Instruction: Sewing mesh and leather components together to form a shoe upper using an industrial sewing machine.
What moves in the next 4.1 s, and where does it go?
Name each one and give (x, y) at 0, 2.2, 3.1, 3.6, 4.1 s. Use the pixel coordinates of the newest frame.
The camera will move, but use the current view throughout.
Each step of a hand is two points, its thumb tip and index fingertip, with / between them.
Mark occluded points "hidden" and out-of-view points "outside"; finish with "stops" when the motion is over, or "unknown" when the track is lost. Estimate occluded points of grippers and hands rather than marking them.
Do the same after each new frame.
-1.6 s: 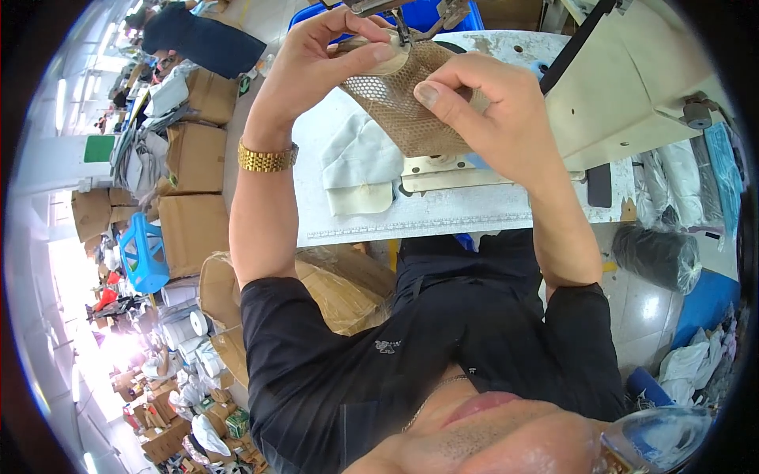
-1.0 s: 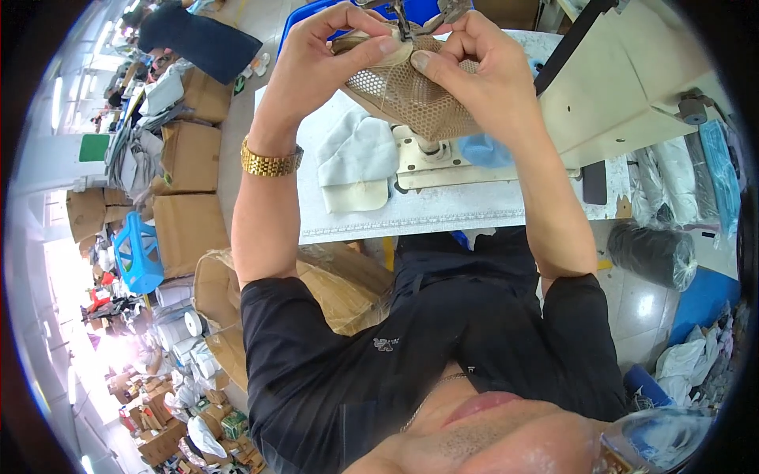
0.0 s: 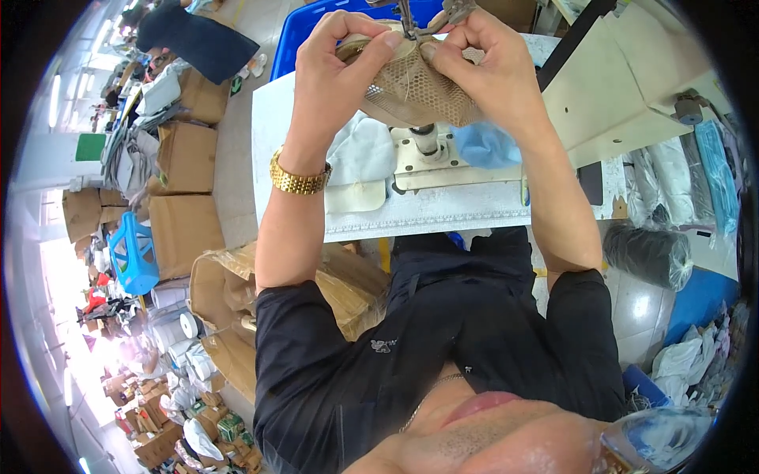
beige mesh and leather shoe upper: (412, 81) (462, 58) (442, 52) (412, 48) (403, 78)
left hand: (395, 39)/(384, 35) (400, 8)/(388, 27) (423, 2)/(422, 16) (368, 8)/(366, 3) (386, 51)/(374, 40)

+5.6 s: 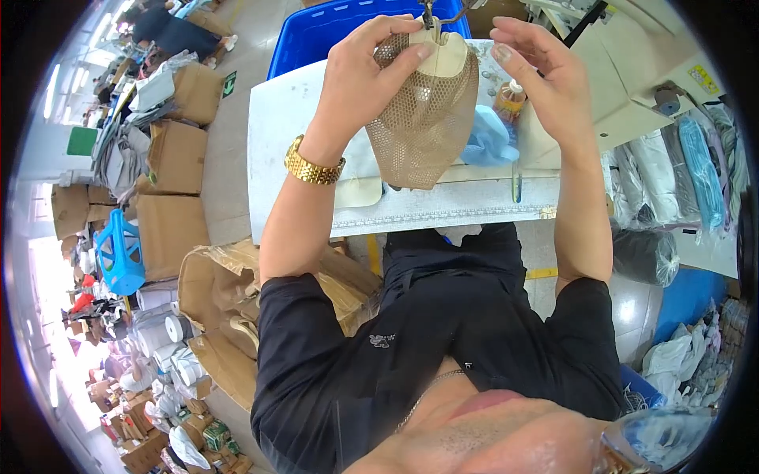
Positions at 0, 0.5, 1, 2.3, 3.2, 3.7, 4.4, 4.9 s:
beige mesh and leather shoe upper: (423, 104) (421, 108) (422, 110) (416, 110) (407, 107) (407, 103) (369, 68) (435, 85)
left hand: (430, 52)/(418, 27) (429, 60)/(418, 33) (423, 65)/(412, 39) (426, 61)/(408, 19) (419, 50)/(410, 26) (420, 52)/(413, 27) (461, 72)/(449, 52) (429, 72)/(434, 58)
right hand: (497, 55)/(494, 24) (448, 33)/(441, 23) (450, 55)/(435, 42) (449, 38)/(441, 26) unknown

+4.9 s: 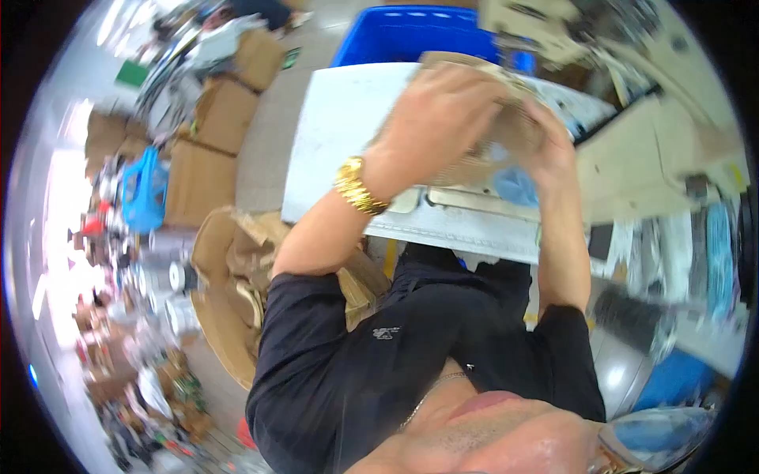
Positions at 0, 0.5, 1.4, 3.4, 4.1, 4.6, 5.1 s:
beige mesh and leather shoe upper: (492, 118) (478, 115) (474, 117) (464, 101) (472, 99) (481, 98) (481, 93)
left hand: (490, 106)/(498, 94) (460, 105)/(482, 92) (457, 103)/(485, 90) (448, 60)/(475, 65) (453, 56)/(479, 61) (453, 67)/(468, 60) (476, 75)/(475, 57)
right hand: (529, 99)/(502, 89) (500, 97)/(490, 84) (504, 90)/(497, 78) (492, 95)/(494, 75) unknown

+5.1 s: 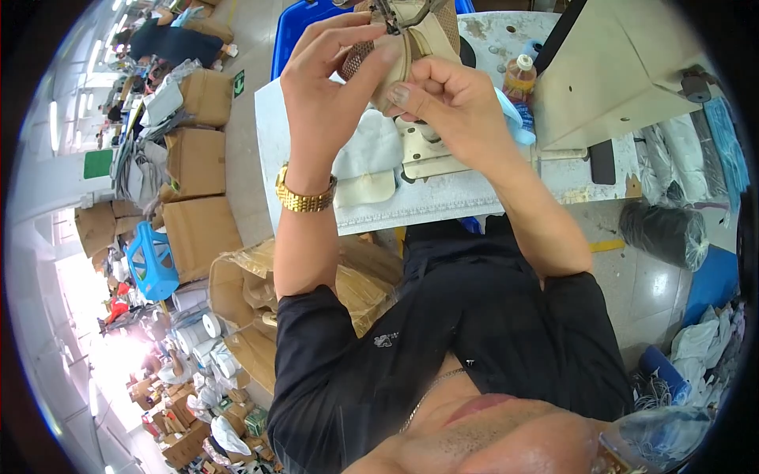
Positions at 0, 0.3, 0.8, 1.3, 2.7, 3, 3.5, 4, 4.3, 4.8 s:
beige mesh and leather shoe upper: (401, 57) (399, 56) (401, 49) (401, 48) (385, 73) (381, 86) (387, 98) (386, 109) (395, 101) (387, 109)
left hand: (386, 40)/(378, 21) (392, 55)/(382, 27) (389, 44)/(380, 18) (387, 37)/(380, 18) (390, 23)/(372, 26) (378, 28)/(371, 18) (390, 57)/(393, 32) (390, 49)/(388, 26) (404, 75)/(395, 37) (400, 62)/(385, 21)
right hand: (394, 90)/(395, 92) (400, 86)/(399, 89) (400, 74)/(396, 78) (401, 60)/(398, 69) (404, 46)/(405, 57) (398, 69)/(403, 70) (405, 76)/(401, 57) (409, 89)/(400, 57) (421, 105)/(411, 68) (416, 96)/(405, 60)

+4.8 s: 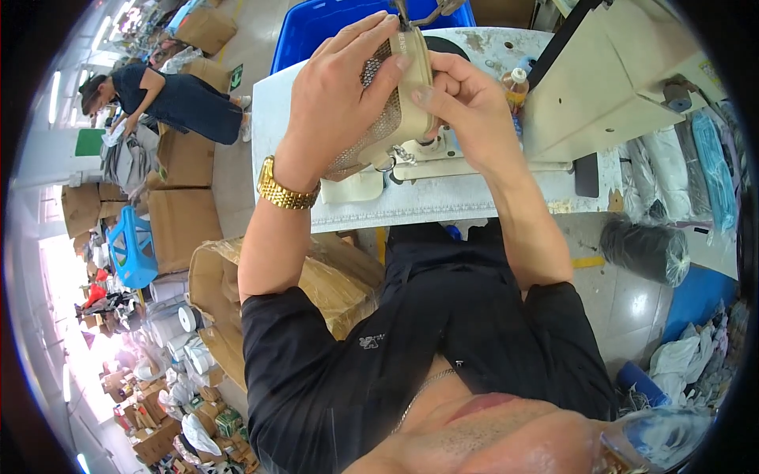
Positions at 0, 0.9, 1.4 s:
beige mesh and leather shoe upper: (385, 104) (389, 85) (380, 83)
left hand: (403, 61)/(392, 23) (401, 77)/(397, 33) (399, 54)/(391, 15)
right hand: (414, 94)/(406, 61) (410, 84)/(402, 63) (411, 64)/(400, 55)

